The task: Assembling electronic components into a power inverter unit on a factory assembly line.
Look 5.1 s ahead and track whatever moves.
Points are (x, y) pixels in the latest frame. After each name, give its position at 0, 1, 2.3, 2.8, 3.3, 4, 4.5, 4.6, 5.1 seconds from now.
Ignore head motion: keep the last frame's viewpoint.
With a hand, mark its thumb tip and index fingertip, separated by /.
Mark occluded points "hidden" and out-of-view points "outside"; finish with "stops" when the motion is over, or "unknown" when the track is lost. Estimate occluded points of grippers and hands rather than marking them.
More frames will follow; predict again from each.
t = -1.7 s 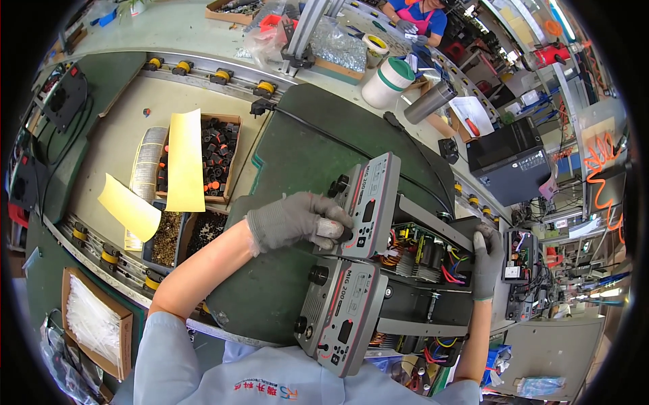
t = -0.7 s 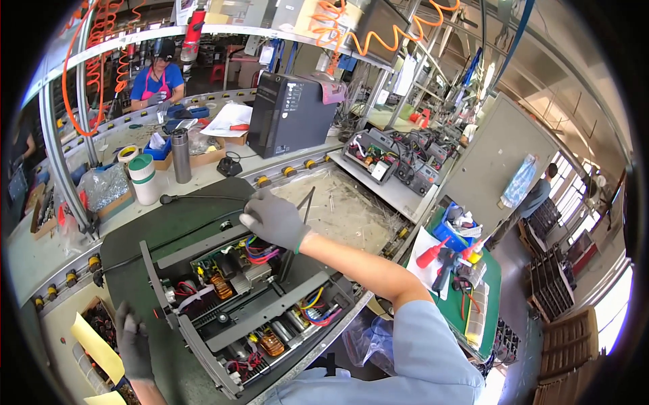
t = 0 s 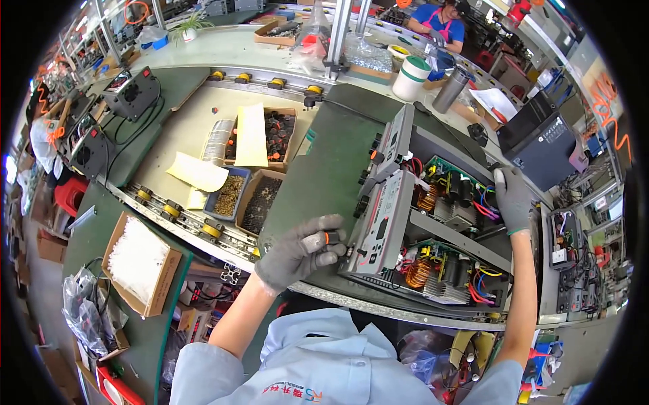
black knob with orange cap: (332, 238) (329, 232) (364, 249) (362, 251) (358, 249) (359, 251) stops
left hand: (319, 233)/(337, 220) (317, 239)/(330, 223) (359, 245)/(374, 242) (357, 245)/(372, 245) (352, 250)/(364, 241) (357, 245)/(368, 245) (354, 247)/(367, 248) (354, 248)/(368, 249) (359, 255)/(367, 239)

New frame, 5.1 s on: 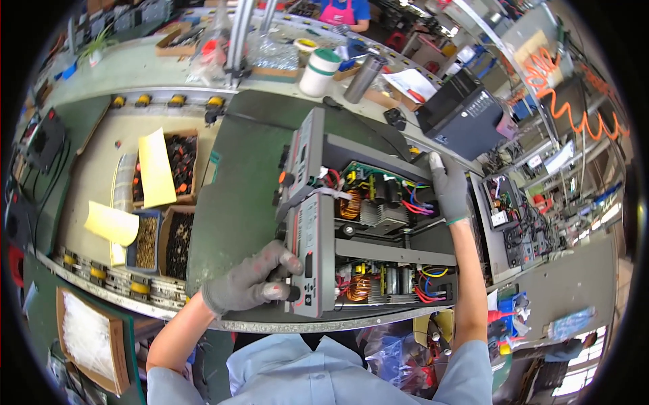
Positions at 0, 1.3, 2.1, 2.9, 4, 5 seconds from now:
white strip of sticker labels: hidden hidden hidden (493, 202) (495, 182) (423, 170)
small silver sticker label: hidden hidden hidden hidden (489, 176) (388, 174)
left hand: (289, 295)/(293, 272) (324, 150)/(305, 116) (257, 140)/(270, 122) (490, 183)/(484, 166) (490, 181)/(488, 165) (398, 192)/(385, 147)
right hand: (431, 157)/(434, 158) (494, 301)/(492, 306) (445, 227)/(447, 219) (500, 207)/(492, 208) (501, 182)/(498, 181) (391, 162)/(382, 164)

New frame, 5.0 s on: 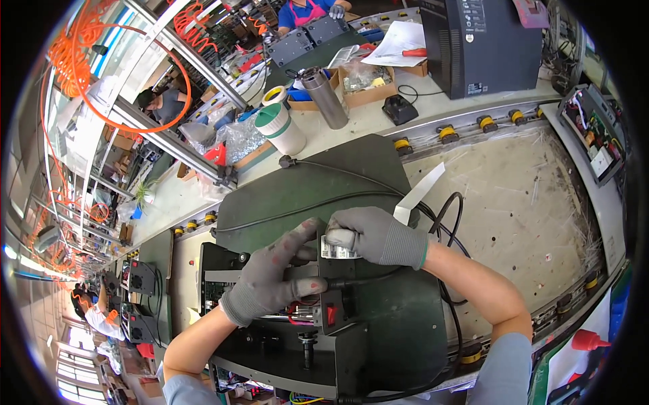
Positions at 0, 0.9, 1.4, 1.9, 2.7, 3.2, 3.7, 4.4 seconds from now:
white strip of sticker labels: (411, 200) (411, 202) (398, 245) (367, 268) (359, 279) (360, 278) (539, 266) (536, 277)
small silver sticker label: hidden hidden (340, 323) (351, 338) (354, 358) (355, 358) hidden hidden
red squeeze glue bottle: (588, 340) (588, 340) (588, 340) (588, 340) (588, 340) (588, 340) (588, 340) (595, 318)
left hand: (324, 290)/(310, 225) (320, 293)/(303, 225) (351, 345)/(335, 322) (343, 359)/(333, 347) (331, 401)/(339, 316) (332, 401)/(340, 318) (355, 397)/(370, 359) (213, 281)/(199, 248)
right hand: (328, 238)/(335, 233) (323, 238)/(330, 234) (345, 324)/(356, 303) (348, 341)/(349, 328) (347, 361)/(350, 350) (344, 363)/(351, 353) (572, 256)/(568, 265) (585, 311)/(596, 320)

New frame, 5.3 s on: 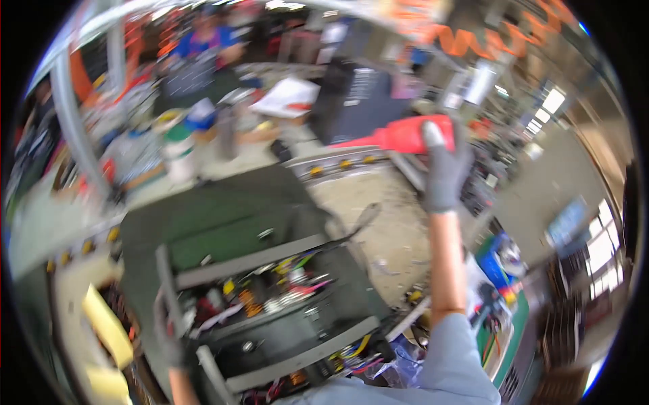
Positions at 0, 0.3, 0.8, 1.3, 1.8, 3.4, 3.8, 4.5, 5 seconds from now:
grey open-frame inverter welder unit: (248, 289) (248, 289) (248, 289) (248, 289) (248, 289) (249, 277) (249, 260) (244, 251) (221, 235)
black knob with orange cap: hidden (179, 325) (179, 325) (179, 325) (179, 325) (178, 289) (170, 263) (166, 266) hidden
red squeeze glue bottle: (411, 135) (280, 234) (317, 258) (295, 258) (284, 257) (197, 257) (187, 226) (230, 272) (199, 253)
left hand: (182, 319)/(170, 291) (185, 316)/(174, 289) (198, 340)/(177, 291) (207, 355)/(186, 310) (326, 328)/(317, 310) (195, 310)/(176, 281) (184, 282)/(173, 266) (180, 282)/(171, 267) (165, 250)/(164, 237)
right hand: (421, 128)/(435, 115) (305, 239)/(330, 156) (328, 264)/(334, 212) (298, 255)/(289, 218) (283, 259)/(270, 224) (190, 261)/(182, 232) (179, 224)/(182, 195) (235, 279)/(220, 250) (207, 263)/(214, 235)

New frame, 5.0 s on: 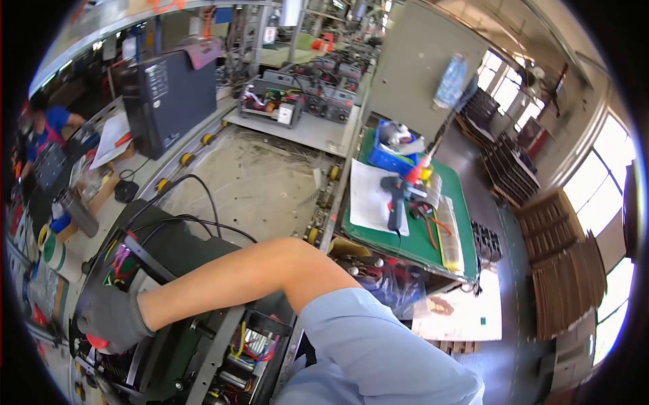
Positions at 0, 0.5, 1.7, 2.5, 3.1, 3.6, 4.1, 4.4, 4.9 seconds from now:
grey open-frame inverter welder unit: (132, 304) (141, 289) (127, 302) (126, 304) (127, 304) (140, 320) (142, 324) (143, 325) (132, 313)
black knob with orange cap: hidden hidden (87, 352) (89, 355) (89, 356) (111, 378) (115, 381) (115, 382) (99, 370)
red squeeze glue bottle: (97, 340) (126, 280) (95, 335) (87, 330) (93, 338) (80, 307) (84, 318) (81, 316) (108, 342)
left hand: (105, 351)/(99, 340) (108, 361)/(104, 355) (99, 357)/(102, 354) (100, 358)/(103, 356) (101, 360)/(104, 356) (125, 382)/(115, 369) (131, 382)/(116, 370) (132, 384)/(117, 371) (112, 372)/(106, 365)
right hand: (107, 344)/(95, 319) (129, 297)/(112, 258) (114, 335)/(74, 322) (107, 340)/(69, 315) (109, 334)/(72, 327) (94, 315)/(60, 275) (96, 320)/(64, 295) (92, 322)/(61, 292) (124, 345)/(95, 331)

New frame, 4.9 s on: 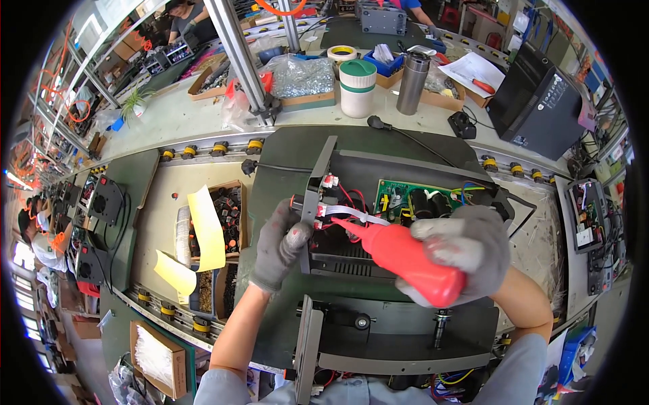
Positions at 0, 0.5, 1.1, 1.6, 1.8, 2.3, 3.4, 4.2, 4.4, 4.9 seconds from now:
grey open-frame inverter welder unit: (390, 215) (389, 213) (387, 232) (391, 274) stops
grey open-frame inverter welder unit: (390, 352) (390, 352) (390, 352) (393, 353) (394, 347) (393, 335) (393, 335) (370, 361) (372, 354) (386, 348)
black knob with orange cap: (296, 202) (298, 198) (292, 231) (290, 271) stops
red squeeze glue bottle: (409, 259) (381, 239) (537, 271) (530, 404) (515, 398) (502, 393) (356, 402) (343, 379) outside (400, 396)
left hand: (311, 226)/(303, 204) (309, 218)/(302, 199) (309, 257)/(301, 222) (358, 385)/(362, 357) (352, 377)/(357, 355) (347, 385)/(341, 370) (382, 391)/(381, 377) (314, 386)/(285, 365) (312, 385)/(288, 344) (335, 384)/(307, 344)
right hand: (409, 275)/(427, 246) (382, 251)/(385, 223) (562, 294)/(574, 216) outside/(576, 379) outside/(558, 376) (502, 396)/(539, 372) (354, 394)/(342, 389) (344, 378)/(334, 371) outside (399, 391)/(412, 390)

